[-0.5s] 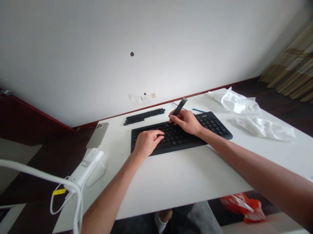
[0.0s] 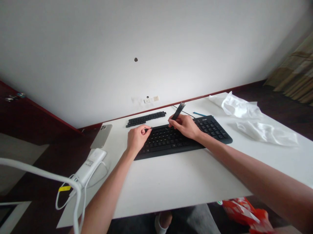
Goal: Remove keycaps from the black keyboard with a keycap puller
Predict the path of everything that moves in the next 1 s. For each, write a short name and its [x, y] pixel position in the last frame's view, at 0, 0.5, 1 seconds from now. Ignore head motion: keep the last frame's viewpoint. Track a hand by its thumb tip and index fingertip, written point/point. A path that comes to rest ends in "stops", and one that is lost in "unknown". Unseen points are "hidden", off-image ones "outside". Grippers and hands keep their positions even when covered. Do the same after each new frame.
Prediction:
small black keycap: [146, 130] [147, 123] [145, 122]
left hand: [150, 130]/[150, 130] [149, 124]/[149, 124] [147, 123]/[147, 121]

